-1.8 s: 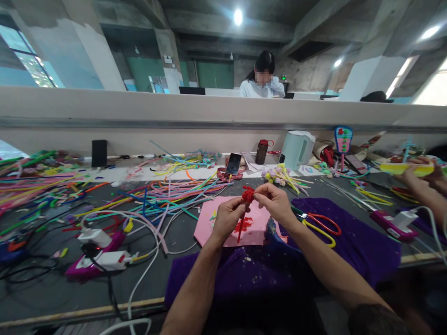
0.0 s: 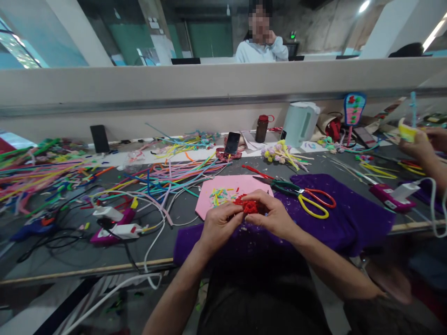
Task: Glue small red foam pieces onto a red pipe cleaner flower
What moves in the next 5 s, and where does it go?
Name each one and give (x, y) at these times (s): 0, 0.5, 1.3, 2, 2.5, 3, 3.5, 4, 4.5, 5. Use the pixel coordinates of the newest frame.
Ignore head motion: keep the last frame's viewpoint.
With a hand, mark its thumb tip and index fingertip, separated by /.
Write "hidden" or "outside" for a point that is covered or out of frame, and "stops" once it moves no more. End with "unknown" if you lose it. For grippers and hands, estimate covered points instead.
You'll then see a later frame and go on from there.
red pipe cleaner flower: (249, 207) (231, 190) (225, 202) (192, 195) (228, 198) (267, 160) (261, 160) (255, 157) (254, 162) (252, 163)
left hand: (245, 215)/(249, 213) (233, 200)/(237, 197) (234, 211)/(235, 210) (204, 198)/(206, 197) (237, 206)/(236, 208) (220, 184)/(222, 180) (220, 177)/(224, 175) (220, 179)/(215, 167) (224, 183)/(216, 167) (229, 183)/(229, 179)
right hand: (248, 219)/(243, 201) (241, 215)/(238, 208) (237, 214)/(238, 218) (263, 213)/(266, 221) (238, 212)/(240, 217) (279, 167)/(278, 168) (269, 163)/(271, 164) (265, 161)/(266, 162) (264, 163)/(265, 165) (266, 167)/(266, 168)

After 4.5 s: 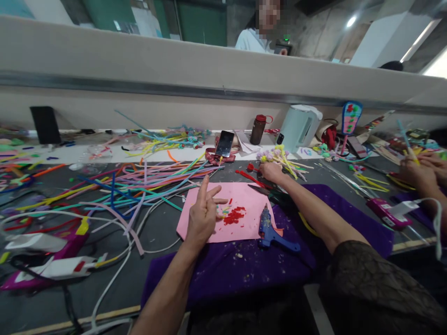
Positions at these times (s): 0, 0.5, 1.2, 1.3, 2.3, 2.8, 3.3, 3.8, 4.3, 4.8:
red pipe cleaner flower: (251, 168) (249, 170) (239, 172) (240, 173) (245, 184) (245, 181) (244, 178) (247, 166) (243, 167) (243, 165)
left hand: (219, 200)/(208, 177) (225, 200)/(225, 193) (209, 194)/(214, 189) (204, 193)/(212, 187) (211, 195)/(214, 192) (209, 194)/(212, 189) (215, 197)/(217, 193) (218, 199)/(221, 196) (221, 202)/(224, 197) (222, 202)/(226, 199)
right hand: (262, 170)/(263, 172) (264, 176)/(264, 176) (247, 172)/(244, 171) (241, 172)/(236, 168) (264, 232)/(261, 235) (263, 193)/(261, 195) (252, 179)/(253, 179) (256, 168)/(256, 168) (248, 174)/(250, 174) (255, 168)/(255, 168)

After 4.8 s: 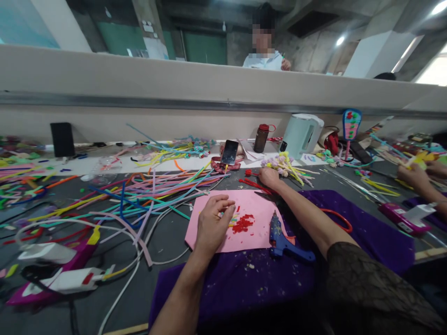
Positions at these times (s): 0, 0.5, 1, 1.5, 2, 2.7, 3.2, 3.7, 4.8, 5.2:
red pipe cleaner stem with small bud: (254, 185) (254, 185) (254, 185) (263, 183) (244, 236) (228, 252) (223, 236) (221, 232) (254, 250) (258, 246)
blue hot glue gun: (281, 242) (281, 242) (281, 242) (281, 242) (281, 242) (281, 242) (281, 242) (283, 239) (286, 239) (318, 219)
left hand: (232, 208)/(236, 205) (232, 208)/(236, 206) (235, 209)/(238, 207) (232, 208)/(236, 206) (225, 206)/(228, 205) (241, 215)/(242, 220) (224, 203)/(225, 204) (229, 204)/(232, 201) (257, 249)/(258, 254) (258, 248)/(260, 253)
right hand: (261, 175)/(261, 175) (253, 168)/(256, 169) (254, 182)/(257, 183) (254, 171)/(252, 172) (224, 217)/(228, 219) (239, 209)/(240, 212) (291, 233)/(287, 231) (290, 253)/(286, 236) (297, 252)/(291, 240) (328, 226)/(311, 221)

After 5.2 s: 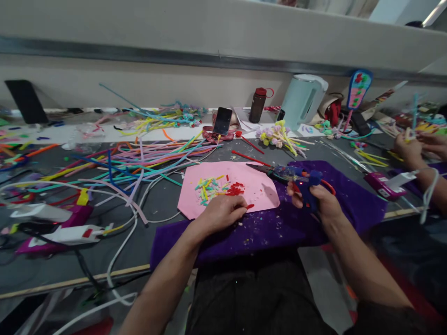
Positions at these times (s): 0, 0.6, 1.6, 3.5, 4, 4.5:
red pipe cleaner stem with small bud: (244, 208) (235, 192) (216, 211) (199, 187) (199, 180) (198, 187)
blue hot glue gun: (302, 183) (284, 183) (265, 168) (250, 174) (237, 178) (228, 162)
left hand: (244, 210)/(246, 214) (239, 195)/(241, 198) (226, 179)/(226, 182) (202, 180)/(203, 192) (202, 177)/(204, 180) (213, 178)/(214, 184)
right hand: (310, 190)/(295, 186) (281, 191)/(272, 189) (273, 163)/(258, 175) (245, 192)/(244, 184) (243, 193)/(243, 174) (232, 181)/(233, 157)

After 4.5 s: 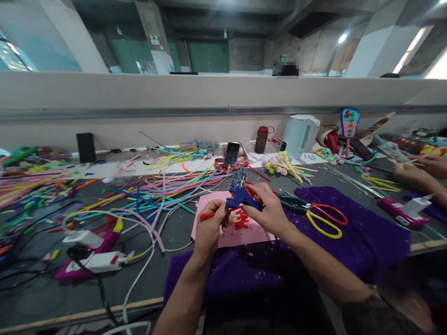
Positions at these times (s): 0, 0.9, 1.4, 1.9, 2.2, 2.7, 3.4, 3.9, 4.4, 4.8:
red pipe cleaner stem with small bud: (215, 213) (214, 212) (205, 219) (219, 213) (222, 211) (228, 209) (235, 206) (235, 206) (236, 204) (231, 204)
blue hot glue gun: (240, 191) (228, 181) (209, 192) (216, 190) (218, 190) (212, 192) (214, 190) (215, 189) (215, 188) (211, 190)
left hand: (227, 205)/(228, 210) (225, 208)/(225, 207) (220, 205)/(219, 209) (224, 206)/(228, 212) (226, 207)/(225, 223) (212, 201)/(222, 198) stops
right hand: (244, 208)/(244, 187) (230, 195)/(232, 177) (221, 213)/(218, 187) (228, 180)/(228, 180) (230, 179)/(231, 184) (250, 198)/(252, 201) (325, 260)/(321, 264) (320, 281)/(325, 297) (271, 173)/(273, 179) (245, 212)/(241, 188)

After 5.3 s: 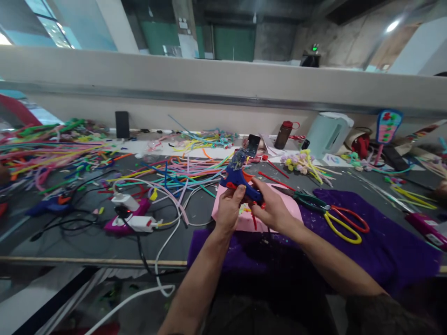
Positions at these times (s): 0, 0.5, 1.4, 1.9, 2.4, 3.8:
red pipe cleaner stem with small bud: (253, 215) (227, 201) (257, 236) (252, 227) (255, 222) (257, 228)
blue hot glue gun: (239, 177) (241, 178) (302, 182) (303, 200) (300, 203) (293, 204)
left hand: (245, 187)/(247, 188) (246, 192)/(246, 186) (245, 196)/(250, 195) (259, 193)/(258, 192) (261, 195)/(260, 201) (264, 199)/(260, 204)
right hand: (255, 205)/(251, 178) (248, 205)/(257, 169) (301, 192)/(290, 188) (307, 215)/(288, 206) (304, 217)/(286, 210) (294, 217)/(288, 230)

